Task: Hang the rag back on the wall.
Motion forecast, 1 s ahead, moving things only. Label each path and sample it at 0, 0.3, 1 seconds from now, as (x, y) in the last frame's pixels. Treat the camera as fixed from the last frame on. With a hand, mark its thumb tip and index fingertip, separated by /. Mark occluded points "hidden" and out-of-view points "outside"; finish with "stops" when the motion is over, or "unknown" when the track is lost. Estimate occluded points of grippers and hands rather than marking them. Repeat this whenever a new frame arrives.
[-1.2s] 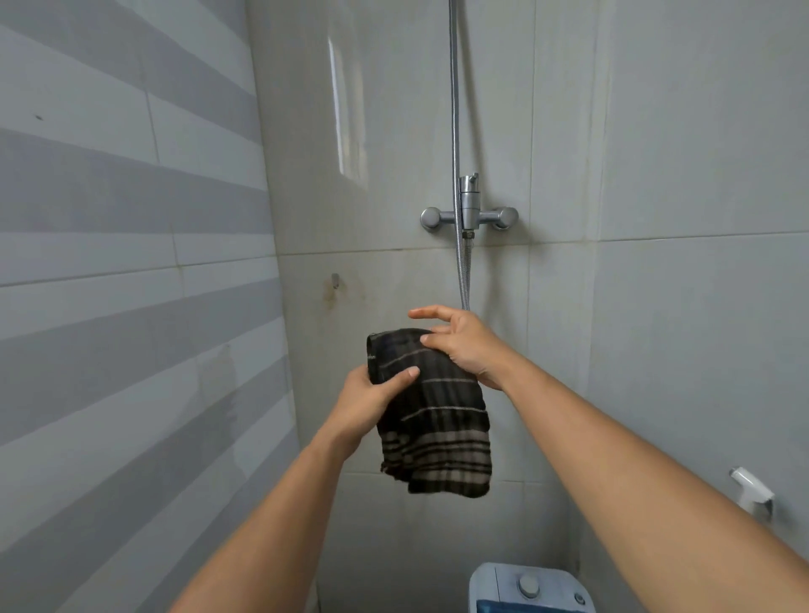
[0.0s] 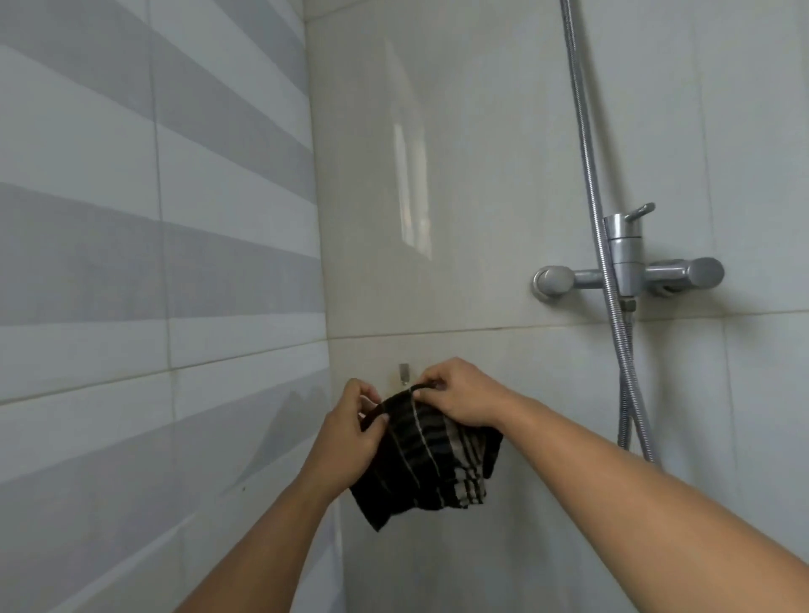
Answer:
dark plaid rag: (423, 455) (405, 419) (401, 440)
left hand: (387, 413)/(382, 406) (380, 380)/(387, 374) (380, 415)/(389, 405)
right hand: (416, 393)/(416, 398) (415, 360)/(409, 359) (429, 433)/(423, 412)

